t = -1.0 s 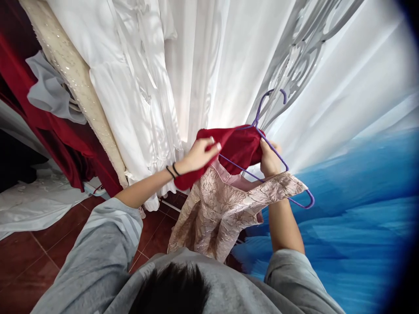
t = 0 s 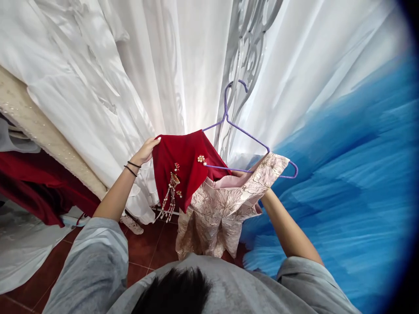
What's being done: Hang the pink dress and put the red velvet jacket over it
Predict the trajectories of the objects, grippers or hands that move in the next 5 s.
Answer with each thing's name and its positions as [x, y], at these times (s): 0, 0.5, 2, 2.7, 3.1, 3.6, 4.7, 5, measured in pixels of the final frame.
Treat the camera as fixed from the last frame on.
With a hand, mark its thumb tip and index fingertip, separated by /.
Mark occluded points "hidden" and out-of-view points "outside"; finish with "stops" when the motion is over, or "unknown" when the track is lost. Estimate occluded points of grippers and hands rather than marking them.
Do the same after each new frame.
red velvet jacket: [185, 164] [191, 170] [226, 170] [222, 166] [222, 168] [222, 167] [228, 168] [222, 169]
left hand: [162, 140]/[163, 144] [175, 147]/[174, 152] [185, 148]/[181, 150] [238, 150]/[231, 157] [200, 141]/[196, 134] [204, 138]/[202, 127] [219, 144]/[222, 145] [204, 170]/[202, 164]

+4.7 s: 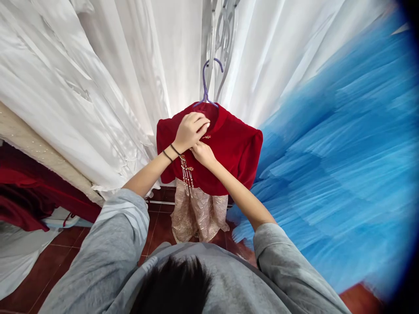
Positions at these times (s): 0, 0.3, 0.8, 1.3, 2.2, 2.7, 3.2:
red velvet jacket: [213, 150] [209, 151] [209, 150] [208, 150] [201, 150] [204, 157] [203, 146]
left hand: [203, 126]/[206, 128] [191, 155]/[189, 149] [188, 150]/[190, 152] [188, 147]/[186, 143] [170, 164]/[150, 157] [175, 172]/[170, 164] [172, 148]/[145, 137]
right hand: [191, 148]/[187, 145] [225, 186]/[220, 187] [233, 184]/[233, 191] [227, 194]/[228, 195] [228, 169]/[245, 162] [225, 179]/[228, 179] [211, 155]/[245, 139]

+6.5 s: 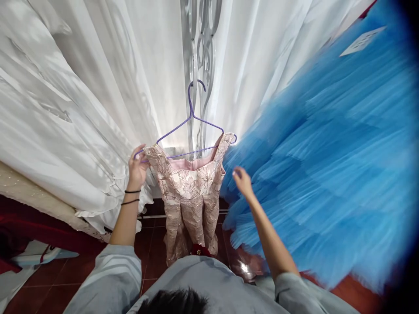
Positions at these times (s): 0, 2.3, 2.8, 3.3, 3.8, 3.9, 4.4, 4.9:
pink brocade dress: [191, 192] hidden hidden [195, 236] [189, 219] [188, 216] [182, 204] [193, 193]

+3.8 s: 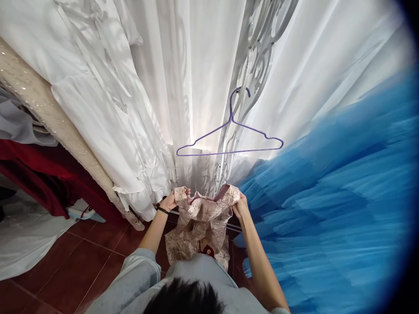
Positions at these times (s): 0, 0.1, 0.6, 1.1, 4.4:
red velvet jacket: [208, 251] [208, 251] [208, 251] [208, 251] [210, 240]
pink brocade dress: [202, 222] [202, 219] [200, 204] [218, 195] [223, 190]
left hand: [184, 189]/[185, 188] [181, 190]/[181, 185] [176, 151]/[177, 144] [197, 147]/[193, 147] unknown
right hand: [228, 192]/[230, 187] [231, 188]/[233, 185] [245, 178]/[247, 178] [271, 183]/[272, 179] [212, 244]/[211, 234]

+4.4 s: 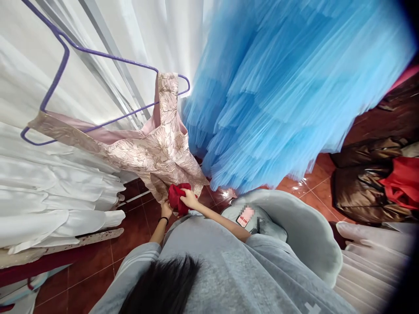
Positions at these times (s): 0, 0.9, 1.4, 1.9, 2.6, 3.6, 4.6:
red velvet jacket: [179, 197] [162, 187] [165, 242] [166, 244] [159, 204] [142, 192] [139, 217]
right hand: [182, 197]/[177, 192] [211, 162]/[206, 158] [180, 207]/[184, 205] [170, 206]/[169, 208] [178, 179]/[168, 170] [187, 141]/[175, 139] [175, 167]/[168, 158]

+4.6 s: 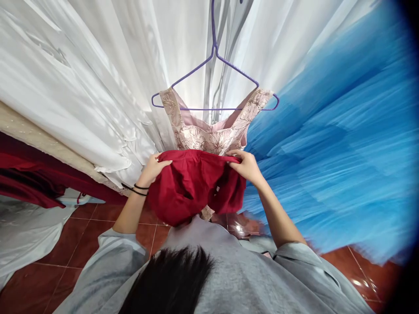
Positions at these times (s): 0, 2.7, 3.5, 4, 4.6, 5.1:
red velvet jacket: [195, 185] [187, 125] [149, 121] [147, 130] [170, 108] [189, 133]
left hand: [173, 161]/[172, 159] [166, 114]/[163, 116] [130, 82]/[126, 84] [124, 88]/[122, 89] [159, 113]/[160, 115] [181, 102]/[180, 99]
right hand: [226, 165]/[222, 155] [168, 113]/[175, 111] [175, 109]/[174, 107] [166, 91]/[168, 96] [196, 76]/[194, 80] [221, 97]/[219, 99]

